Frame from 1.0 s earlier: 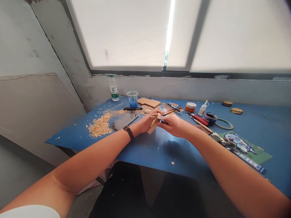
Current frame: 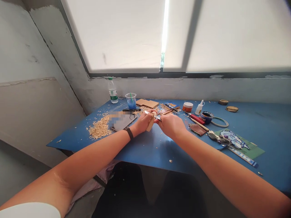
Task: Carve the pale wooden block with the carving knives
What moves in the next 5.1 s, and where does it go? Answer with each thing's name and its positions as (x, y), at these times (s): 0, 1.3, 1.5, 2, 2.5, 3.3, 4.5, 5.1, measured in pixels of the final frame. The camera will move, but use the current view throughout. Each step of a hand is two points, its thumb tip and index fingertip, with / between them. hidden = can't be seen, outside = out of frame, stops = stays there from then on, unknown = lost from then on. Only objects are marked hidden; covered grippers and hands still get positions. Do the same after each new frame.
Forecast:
pale wooden block: (151, 123) (155, 119) (155, 120) (156, 116) (157, 117) (155, 119) (159, 123) (160, 124)
carving knife with wide steel blade: (156, 117) (160, 113) (161, 116) (160, 126) (160, 126) (162, 117) (166, 121) (168, 127)
left hand: (154, 116)/(157, 115) (161, 109)/(161, 112) (162, 111)/(163, 112) (160, 112)/(165, 111) (160, 115)/(164, 110) (160, 106)/(163, 113) (162, 117)/(164, 116) (166, 118)/(168, 116)
right hand: (154, 119)/(160, 121) (157, 116)/(163, 120) (157, 119)/(164, 125) (155, 127)/(156, 132) (162, 127)/(165, 129) (159, 122)/(167, 125) (163, 123)/(174, 129) (162, 129)/(171, 134)

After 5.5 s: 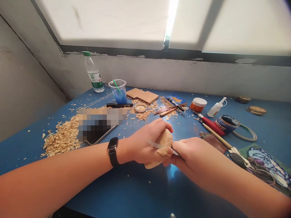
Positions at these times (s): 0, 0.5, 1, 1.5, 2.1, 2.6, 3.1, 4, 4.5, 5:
pale wooden block: (161, 149) (160, 143) (162, 145) (164, 147) (161, 144) (161, 146) (160, 146) (159, 145) (162, 148) (160, 148)
carving knife with wide steel blade: (170, 150) (171, 139) (172, 147) (173, 148) (172, 141) (171, 148) (170, 146) (169, 146) (167, 157) (170, 148)
left hand: (177, 153)/(173, 135) (170, 136)/(170, 129) (177, 152)/(174, 126) (178, 152)/(176, 129) (168, 138)/(170, 128) (173, 148)/(170, 130) (172, 145)/(170, 129) (174, 142)/(168, 127) (176, 160)/(173, 135) (169, 147)/(172, 132)
right hand: (164, 154)/(175, 161) (165, 143)/(181, 150) (167, 150)/(182, 160) (173, 152)/(187, 160) (166, 147)/(184, 152) (163, 154)/(178, 159) (163, 150)/(176, 156) (163, 151)/(176, 159) (163, 159)/(170, 164) (171, 147)/(179, 157)

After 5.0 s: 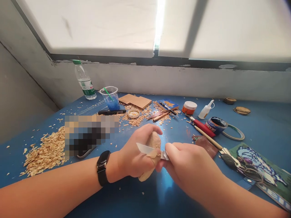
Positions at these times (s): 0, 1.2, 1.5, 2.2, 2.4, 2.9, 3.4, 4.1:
pale wooden block: (151, 156) (153, 152) (149, 153) (159, 145) (158, 145) (158, 141) (154, 133) (158, 140)
carving knife with wide steel blade: (162, 155) (166, 143) (166, 144) (163, 153) (162, 155) (164, 150) (163, 140) (162, 148)
left hand: (160, 155)/(163, 138) (155, 142)/(157, 133) (161, 138)/(160, 133) (174, 170)/(173, 129) (176, 171)/(173, 127) (177, 164)/(170, 123) (178, 151)/(169, 132) (177, 159)/(172, 137)
right hand: (163, 153)/(172, 164) (168, 144)/(179, 156) (159, 148)/(177, 157) (165, 160)/(172, 167) (167, 162)/(175, 169) (174, 149)/(176, 156) (174, 144)/(175, 148) (176, 147)/(176, 150)

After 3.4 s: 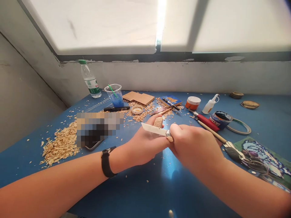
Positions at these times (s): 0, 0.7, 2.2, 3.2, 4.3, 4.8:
pale wooden block: (158, 127) (162, 133) (160, 134) (158, 133) (154, 141) (154, 142)
carving knife with wide steel blade: (166, 133) (165, 141) (164, 143) (174, 131) (167, 135) (166, 133)
left hand: (180, 142)/(172, 125) (180, 149)/(175, 130) (175, 149)/(168, 121) (181, 142)/(163, 127) (164, 133)/(162, 124) (163, 131)/(163, 126)
right hand: (177, 137)/(179, 141) (179, 140)/(179, 143) (167, 147)/(176, 149) (176, 139)/(185, 145) (159, 148)/(176, 145) (158, 150)/(173, 144)

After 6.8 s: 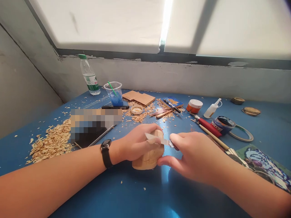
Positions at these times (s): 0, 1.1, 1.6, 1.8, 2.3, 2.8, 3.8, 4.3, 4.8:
pale wooden block: (150, 151) hidden hidden (158, 155) (155, 156) (155, 156) (158, 156) (155, 152) (157, 151)
carving knife with wide steel blade: (169, 143) (168, 168) (169, 163) (169, 165) (169, 160) (171, 155) (170, 155) (166, 149) (166, 149)
right hand: (157, 159)/(178, 152) (175, 166)/(183, 177) (167, 163)/(181, 172) (173, 165)/(182, 175) (175, 158)/(185, 171) (165, 162)/(184, 167) (167, 163)/(180, 165) (170, 152)/(178, 160) (179, 150)/(171, 154)

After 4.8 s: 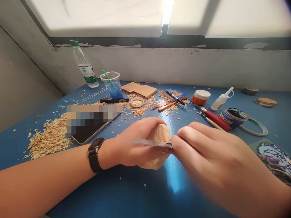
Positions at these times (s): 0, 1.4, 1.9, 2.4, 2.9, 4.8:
pale wooden block: (157, 147) (158, 147) (158, 149) (156, 149) hidden (152, 143)
right hand: (183, 147)/(174, 151) (185, 152)/(182, 157) (184, 153)/(187, 162) (183, 152)/(179, 153) (183, 153)/(168, 140) unknown

